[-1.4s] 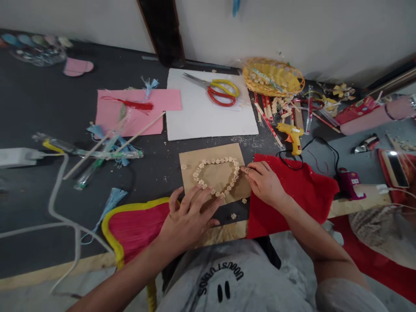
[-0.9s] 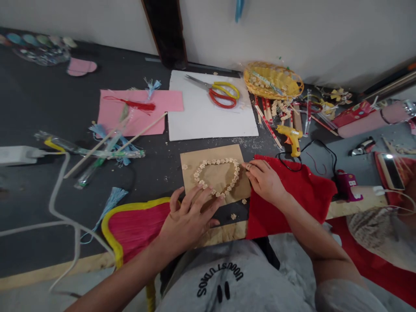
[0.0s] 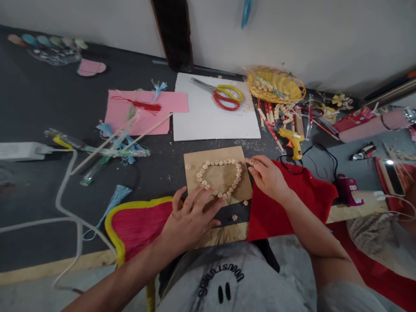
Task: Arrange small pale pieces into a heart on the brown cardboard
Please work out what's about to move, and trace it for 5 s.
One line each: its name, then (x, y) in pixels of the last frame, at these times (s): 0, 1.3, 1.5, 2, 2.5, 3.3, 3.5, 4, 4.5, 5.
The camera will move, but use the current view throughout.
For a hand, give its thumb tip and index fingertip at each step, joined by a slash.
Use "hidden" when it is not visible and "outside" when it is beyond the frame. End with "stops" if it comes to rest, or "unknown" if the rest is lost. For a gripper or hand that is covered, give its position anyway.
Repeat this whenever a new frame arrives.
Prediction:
small thin pen-like tool: (250, 163) hidden hidden hidden hidden hidden hidden (224, 165) (235, 197) (237, 195)
right hand: (250, 168)/(242, 162) (205, 171)/(201, 171) (204, 171)/(201, 171) (205, 170)/(200, 169) (203, 174)/(199, 174) (205, 178)/(202, 182) (205, 177)/(202, 181) (228, 171)/(217, 173) (233, 202)/(228, 200) (236, 200)/(229, 199)

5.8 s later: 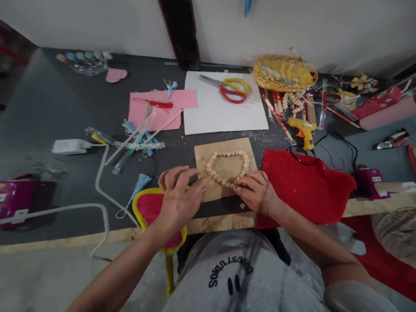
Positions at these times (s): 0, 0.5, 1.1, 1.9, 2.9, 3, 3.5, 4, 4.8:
left hand: (201, 185)/(208, 181) (205, 171)/(210, 167) (210, 172)/(212, 172) (212, 176)/(215, 175) (215, 180)/(219, 177) (217, 182)/(222, 178) (220, 182)/(222, 180) (224, 183)/(226, 183) (221, 183)/(223, 181)

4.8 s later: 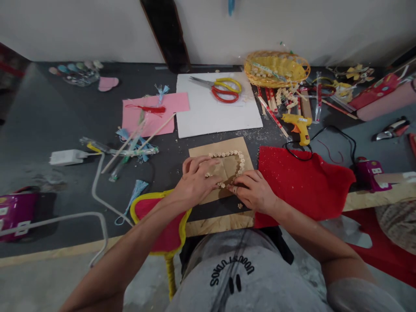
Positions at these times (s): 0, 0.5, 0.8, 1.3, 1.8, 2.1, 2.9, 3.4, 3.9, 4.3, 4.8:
small thin pen-like tool: (236, 187) (236, 186) (236, 187) (251, 176) (256, 170) (255, 170) (244, 180) (246, 174) (243, 183) (242, 181) (246, 173)
left hand: (217, 184)/(219, 182) (221, 186)/(223, 182) (215, 191)/(219, 187) (224, 200)/(230, 190) (225, 203)/(229, 190) (226, 202)/(228, 189) (226, 201)/(228, 189) (225, 199)/(228, 189) stops
right hand: (234, 191)/(228, 189) (234, 190)/(229, 190) (234, 189)/(230, 190) (247, 180)/(240, 177) (253, 173)/(246, 171) (252, 174)/(245, 171) (241, 188)/(234, 183) (245, 181)/(237, 175) (240, 190)/(234, 185) (240, 187)/(235, 183) (245, 179)/(240, 175)

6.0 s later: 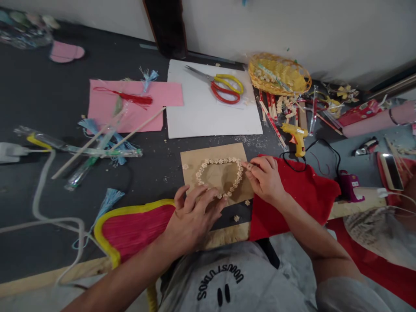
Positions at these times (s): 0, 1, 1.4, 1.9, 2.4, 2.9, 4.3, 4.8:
small thin pen-like tool: (249, 166) (234, 161) (234, 160) (222, 162) (212, 166) (206, 174) (220, 188) (224, 188)
left hand: (219, 210)/(225, 201) (217, 208)/(226, 201) (217, 207)/(227, 200) (219, 207)/(225, 202) (219, 207)/(226, 200) (222, 209)/(224, 200) (221, 210)/(219, 207) (219, 210)/(219, 206)
right hand: (247, 171)/(240, 164) (232, 169)/(224, 164) (232, 169)/(224, 163) (221, 169)/(213, 163) (214, 174)/(205, 168) (207, 183)/(200, 178) (221, 194)/(215, 193) (226, 195)/(220, 194)

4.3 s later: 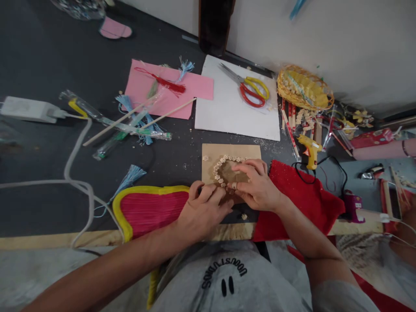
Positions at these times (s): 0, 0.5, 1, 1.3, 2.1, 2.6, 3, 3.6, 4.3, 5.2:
small thin pen-like tool: (234, 184) (239, 185) (275, 175) (277, 176) (282, 181) (250, 158) (239, 160) (239, 159) (239, 159) (235, 159)
left hand: (231, 206)/(230, 202) (229, 205)/(229, 202) (228, 203)/(237, 196) stops
right hand: (235, 190)/(229, 188) (240, 192)/(233, 190) (274, 180)/(265, 179) (276, 178)/(267, 183) (276, 178)/(282, 191) (245, 163)/(243, 153) (232, 163)/(235, 156) (234, 161)/(234, 158) (234, 162)/(233, 156) (231, 161)/(231, 158)

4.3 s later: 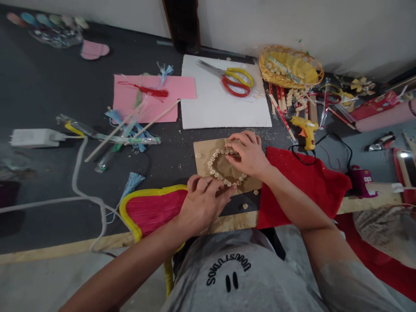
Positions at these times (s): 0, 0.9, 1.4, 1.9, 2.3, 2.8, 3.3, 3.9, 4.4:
small thin pen-like tool: (232, 152) (228, 152) (224, 153) (224, 152) (224, 152) (223, 152) hidden hidden hidden
right hand: (227, 155)/(226, 149) (223, 154)/(224, 152) (220, 156)/(218, 149) (221, 152)/(220, 151) (221, 152)/(221, 151) (220, 152)/(220, 151) (220, 157)/(216, 153) (217, 156)/(215, 154) (218, 159)/(212, 155)

